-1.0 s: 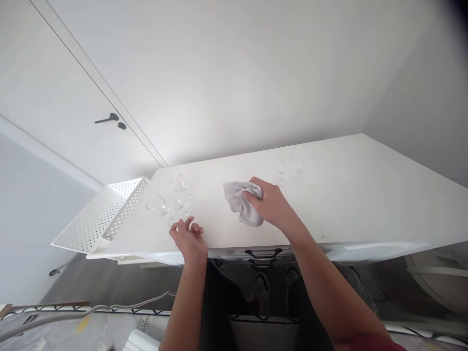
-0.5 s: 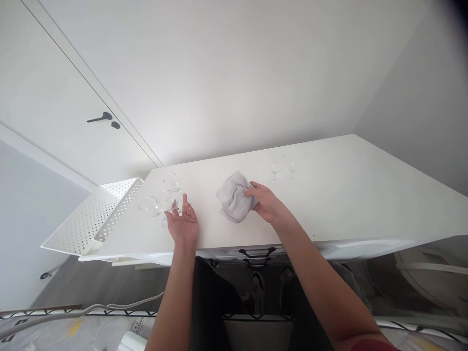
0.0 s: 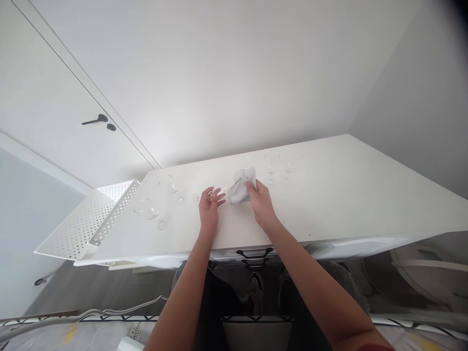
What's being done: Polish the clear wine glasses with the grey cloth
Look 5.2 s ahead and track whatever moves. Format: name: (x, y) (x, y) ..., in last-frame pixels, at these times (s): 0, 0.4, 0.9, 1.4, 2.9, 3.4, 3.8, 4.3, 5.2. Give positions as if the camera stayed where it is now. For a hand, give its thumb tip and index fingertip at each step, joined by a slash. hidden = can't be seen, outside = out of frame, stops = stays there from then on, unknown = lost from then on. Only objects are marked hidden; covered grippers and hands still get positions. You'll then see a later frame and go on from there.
grey cloth: (241, 186) (221, 193) (239, 187) (237, 187) (245, 186) (264, 179) (264, 181) (256, 198) (270, 189)
clear wine glass: (213, 197) (215, 193) (229, 181) (231, 185) (234, 184) (250, 179) (251, 181) (247, 197) (260, 192)
left hand: (214, 192)/(213, 188) (214, 194)/(216, 185) (236, 189)/(232, 175) (227, 181)/(232, 176) (230, 186)/(237, 177) (240, 189)/(238, 177) (236, 186)/(230, 182) (231, 184)/(228, 196) (251, 199)/(248, 204)
right hand: (247, 181)/(243, 183) (227, 205)/(222, 180) (244, 183)/(244, 169) (236, 193)/(235, 174) (245, 186)/(241, 175) (263, 175)/(262, 166) (264, 176)/(261, 169) (257, 201)/(246, 187) (269, 187)/(261, 182)

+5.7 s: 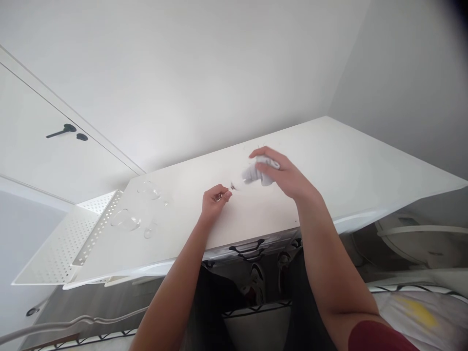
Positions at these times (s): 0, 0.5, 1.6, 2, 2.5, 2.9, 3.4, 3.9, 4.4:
grey cloth: (260, 172) (235, 177) (228, 180) (231, 178) (230, 176) (228, 179) (233, 181) (237, 180) (226, 177)
clear wine glass: (238, 182) (212, 171) (203, 168) (225, 175) (230, 178) (232, 178) (231, 183) (234, 184) (225, 177)
left hand: (230, 191)/(229, 198) (209, 184)/(213, 195) (205, 180)/(210, 186) (220, 186)/(224, 195) (226, 192)/(226, 204) (225, 192)/(225, 200) (223, 194)/(223, 203) (228, 197)/(230, 205) (220, 190)/(222, 197)
right hand: (260, 164)/(253, 159) (242, 178)/(232, 161) (250, 176)/(243, 176) (240, 171)/(240, 168) (246, 157)/(228, 166) (242, 163)/(228, 166) (243, 163)/(223, 169) (229, 178)/(228, 171) (242, 174)/(226, 165)

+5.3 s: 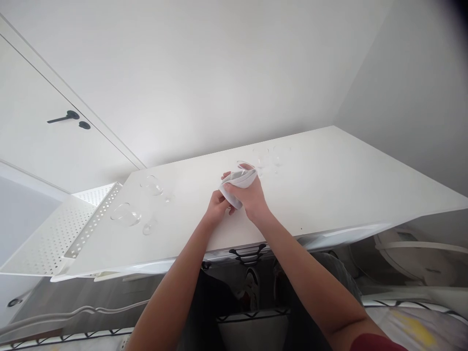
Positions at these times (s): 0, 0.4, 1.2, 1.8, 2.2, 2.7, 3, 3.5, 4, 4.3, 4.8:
grey cloth: (236, 185) (245, 179) (224, 198) (226, 206) (221, 202) (223, 205) (224, 202) (229, 196) (229, 209) (227, 204) (241, 185)
clear wine glass: (235, 182) (239, 185) (220, 184) (215, 182) (215, 183) (216, 184) (217, 184) (218, 184) (218, 183) (215, 182) (208, 179)
left hand: (236, 198)/(233, 206) (238, 194)/(243, 192) (210, 180)/(226, 178) (201, 178)/(222, 176) (201, 178)/(222, 175) (201, 179)/(219, 176) (205, 178)/(218, 173) (213, 183)/(222, 174) (209, 183)/(221, 174) (208, 186)/(216, 173) (196, 185)/(198, 174)
right hand: (227, 182)/(236, 169) (236, 173)/(235, 176) (219, 199)/(223, 193) (219, 190)/(221, 200) (221, 194)/(223, 200) (222, 195)/(225, 201) (223, 198)/(225, 200) (227, 196)/(230, 197) (224, 198)/(230, 203) (230, 190)/(234, 196) (246, 173)/(248, 175)

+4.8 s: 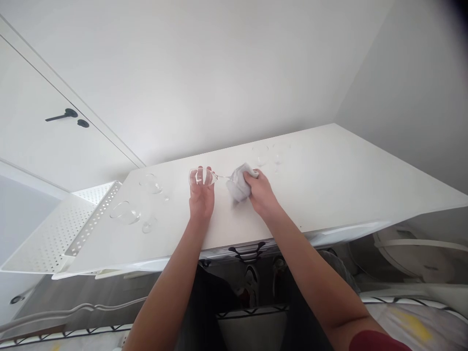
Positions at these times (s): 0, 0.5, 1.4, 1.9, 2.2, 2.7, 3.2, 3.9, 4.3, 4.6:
grey cloth: (240, 183) (242, 183) (242, 189) (244, 170) (245, 171) (249, 172) (248, 176) (258, 219) (258, 223) (260, 222)
clear wine glass: (207, 177) (221, 183) (218, 186) (218, 183) (218, 182) (219, 182) (220, 182) (222, 182) (230, 182) (238, 178)
left hand: (195, 183)/(197, 172) (229, 192)/(215, 180) (229, 187)/(220, 180) (221, 182)/(212, 177) (224, 184)/(213, 178) (228, 185)/(215, 179) (228, 185)/(211, 179) (232, 188)/(215, 175) (236, 190)/(225, 172) (234, 188)/(219, 166)
right hand: (245, 171)/(247, 173) (250, 163)/(243, 167) (248, 167)/(244, 171) (241, 175)/(242, 162) (244, 175)/(245, 166) (245, 175)/(244, 168) (252, 180)/(243, 170) (241, 209)/(231, 203) (242, 211)/(236, 208) (247, 208)/(243, 206)

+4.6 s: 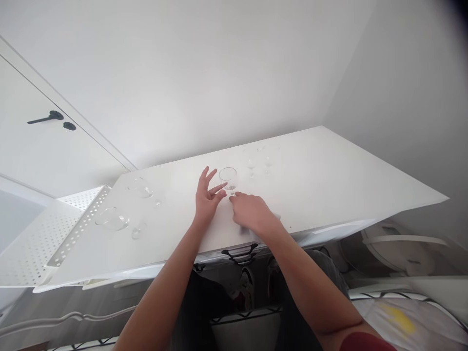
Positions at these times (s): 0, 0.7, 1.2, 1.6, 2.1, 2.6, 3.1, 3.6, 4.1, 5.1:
grey cloth: (252, 224) (287, 213) (289, 214) (256, 203) (262, 224) (235, 183) (210, 191) (224, 197) stops
clear wine glass: (229, 180) (276, 167) stops
clear wine glass: (116, 221) (116, 221) (116, 221) (116, 221) (116, 221) (128, 217) (204, 191) (212, 186) stops
left hand: (225, 190)/(210, 169) (218, 184)/(221, 181) (216, 183)/(221, 186) (183, 212)/(193, 220) (106, 237)/(119, 233) (111, 223)/(130, 213) (205, 190)/(208, 182) (214, 191)/(214, 175) (212, 188)/(213, 173) (212, 187)/(216, 177)
right hand: (239, 211)/(235, 209) (279, 195)/(271, 189) (281, 193)/(274, 191) (257, 181)/(254, 190) (259, 209)/(260, 211) (244, 173)/(252, 178) (216, 205)/(208, 180) (224, 188)/(226, 167) (225, 188)/(227, 161) (223, 196)/(215, 172)

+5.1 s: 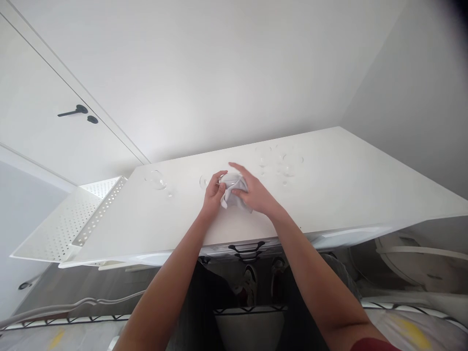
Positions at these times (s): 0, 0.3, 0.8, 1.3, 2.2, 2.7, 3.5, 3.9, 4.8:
grey cloth: (234, 189) (236, 185) (250, 175) (249, 169) (249, 177) (224, 185) (223, 207) (225, 204) (225, 203)
clear wine glass: (225, 181) (227, 181) (238, 179) (237, 176) (222, 170) (212, 182) (219, 184) (215, 182) (211, 180)
left hand: (223, 182)/(227, 173) (225, 183)/(227, 172) (216, 179)/(221, 177) (232, 188)/(232, 196) (222, 182)/(230, 187) (232, 193)/(227, 197) (208, 183)/(221, 176) (203, 183)/(219, 174) (200, 178)/(217, 173)
right hand: (234, 191)/(227, 168) (237, 183)/(231, 164) (250, 176)/(242, 165) (254, 171)/(245, 175) (261, 165)/(259, 173) (229, 194)/(222, 181) (219, 203)/(225, 191) (220, 200)/(223, 196) (228, 187)/(232, 194)

